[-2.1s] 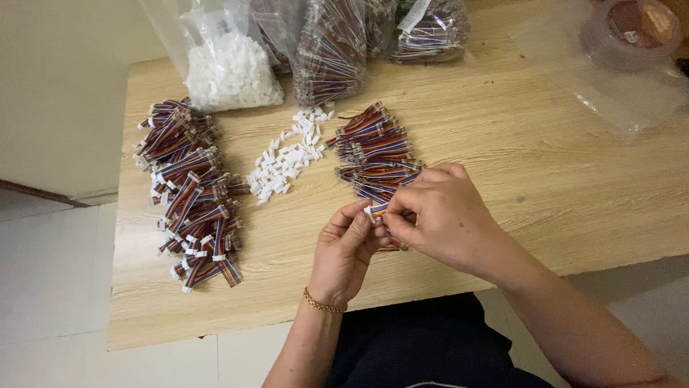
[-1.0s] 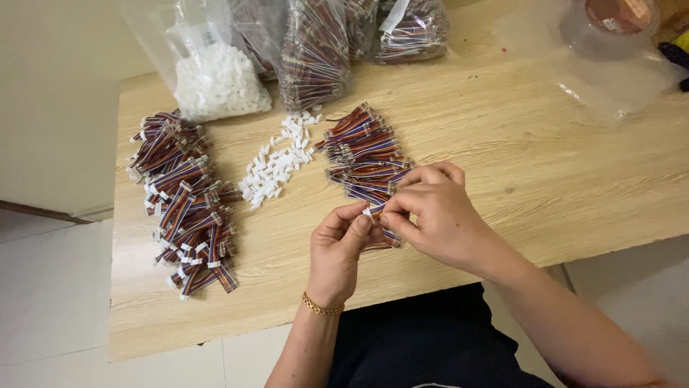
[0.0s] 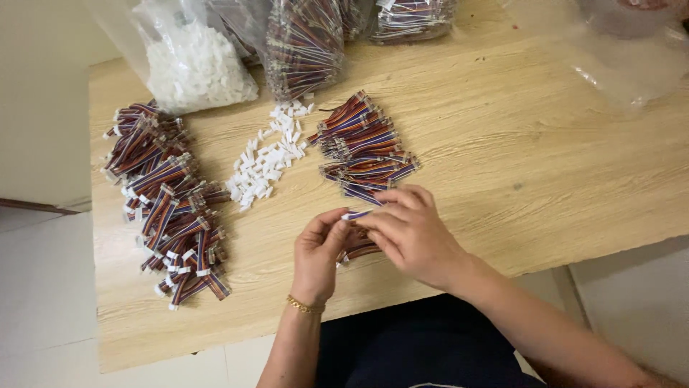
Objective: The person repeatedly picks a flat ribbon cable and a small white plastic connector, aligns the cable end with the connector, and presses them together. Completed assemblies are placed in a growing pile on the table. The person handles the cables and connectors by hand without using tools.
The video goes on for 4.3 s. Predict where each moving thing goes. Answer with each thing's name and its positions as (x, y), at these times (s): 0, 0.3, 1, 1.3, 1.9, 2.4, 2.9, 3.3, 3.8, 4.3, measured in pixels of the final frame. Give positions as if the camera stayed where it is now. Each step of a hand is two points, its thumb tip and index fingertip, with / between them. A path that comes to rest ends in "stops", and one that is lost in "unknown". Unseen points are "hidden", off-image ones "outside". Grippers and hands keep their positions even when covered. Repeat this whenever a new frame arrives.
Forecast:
ribbon cable with white connector: (361, 214) (384, 236) stops
multicolored flat ribbon cable: (363, 193) (363, 193) (368, 195) (379, 201) (397, 205) (393, 206) (388, 208) (387, 211) (390, 209) (394, 206)
left hand: (346, 222)/(347, 209) (334, 235)/(332, 223) (373, 260)/(369, 225) (380, 279)/(372, 233) (385, 208)/(388, 198) (392, 215)/(402, 212) (393, 216)/(398, 214) (397, 222)/(400, 224) (391, 219)/(399, 221) (383, 226)/(393, 228)
right hand: (369, 233)/(361, 225) (413, 188)/(411, 183) (392, 211)/(394, 195) (403, 200)/(400, 189) (408, 190)/(402, 190) (400, 195)/(396, 189) (390, 201)/(387, 199) (389, 206)/(384, 206) (397, 205)/(392, 200) (409, 186)/(407, 166)

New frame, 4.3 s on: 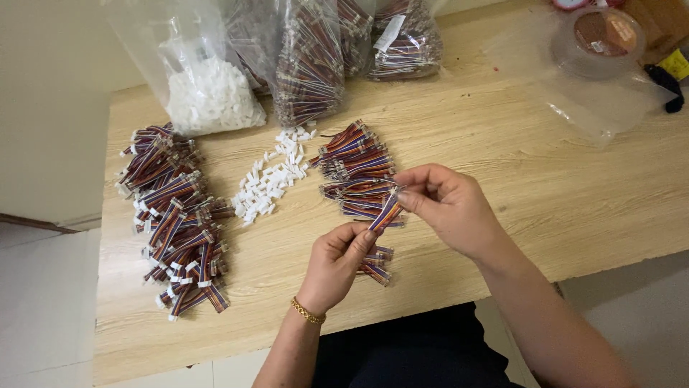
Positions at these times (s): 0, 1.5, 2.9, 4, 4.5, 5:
multicolored flat ribbon cable: (384, 214) (374, 230) (374, 232) (354, 221) stops
left hand: (375, 234)/(384, 237) (368, 235)/(373, 230) (362, 230)/(365, 233) (314, 223)/(310, 209) (272, 208)/(273, 203) (304, 219)/(302, 214)
right hand: (399, 198)/(397, 180) (377, 230)/(384, 235) (380, 237)/(377, 241) (357, 221)/(358, 229) (356, 216)/(358, 221) (360, 221)/(362, 227)

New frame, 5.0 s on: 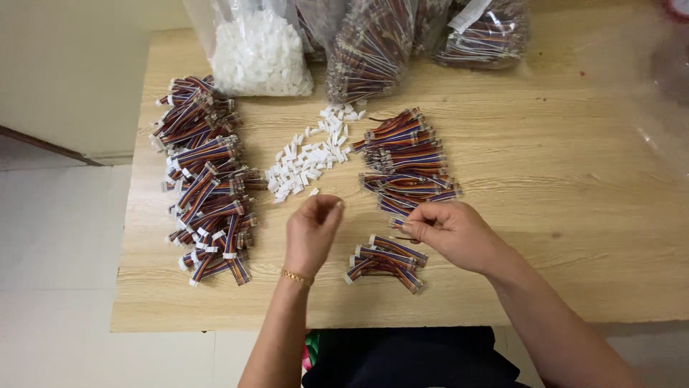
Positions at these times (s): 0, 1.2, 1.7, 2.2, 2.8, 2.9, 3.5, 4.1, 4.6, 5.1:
multicolored flat ribbon cable: (405, 225) (425, 265) stops
small white plastic connector: (340, 205) (401, 250) stops
left hand: (342, 211)/(340, 205) (393, 253)/(403, 232) (395, 255)/(405, 234) (396, 255)/(405, 236) (396, 257)/(403, 236) (397, 257)/(402, 238) (398, 257)/(402, 238) stops
right hand: (407, 229)/(407, 236) (432, 270)/(436, 281) (428, 267)/(437, 280) (430, 266)/(437, 276) (431, 267)/(438, 277) (431, 265)/(437, 278) (431, 266)/(433, 273) (430, 271)/(439, 281) (433, 273)/(437, 278) (436, 271)/(438, 278)

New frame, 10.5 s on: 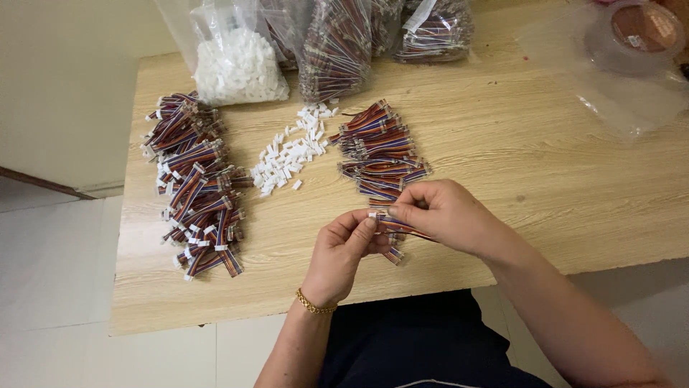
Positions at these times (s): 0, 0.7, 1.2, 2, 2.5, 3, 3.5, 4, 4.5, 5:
small white plastic connector: (372, 216) (374, 215) (378, 218) (379, 218) (382, 219) (356, 200) hidden hidden hidden hidden
left hand: (374, 218)/(384, 215) (375, 219)/(387, 213) (374, 221)/(386, 216) (375, 223)/(386, 215) (380, 223)/(389, 215) (350, 206)/(358, 200) (379, 223)/(387, 219) (374, 221)/(387, 221) (381, 222)/(388, 220) (385, 213)/(391, 213)
right hand: (393, 210)/(397, 218) (394, 216)/(396, 221) (396, 219)/(401, 226) (399, 227)/(401, 232) (401, 229)/(409, 240) (406, 230)/(413, 239) (396, 230)/(402, 239) (394, 230)/(403, 237) (398, 238)/(401, 242) (395, 225)/(395, 233)

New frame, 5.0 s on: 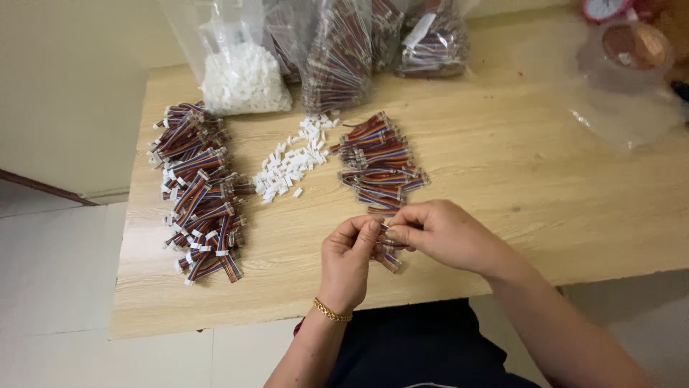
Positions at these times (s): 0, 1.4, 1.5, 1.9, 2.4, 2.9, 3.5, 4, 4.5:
multicolored flat ribbon cable: (386, 228) (398, 235) (398, 237) (391, 235) (387, 233) stops
left hand: (382, 220)/(388, 220) (374, 230)/(380, 218) (372, 232)/(379, 219) (368, 233)/(375, 217) stops
right hand: (391, 232)/(391, 239) (403, 237)/(407, 247) (404, 239)/(408, 248) (402, 238)/(406, 248) (395, 238)/(400, 249) (392, 238)/(397, 249) (392, 238)/(397, 247) (393, 238)/(399, 249) (395, 238)/(404, 246)

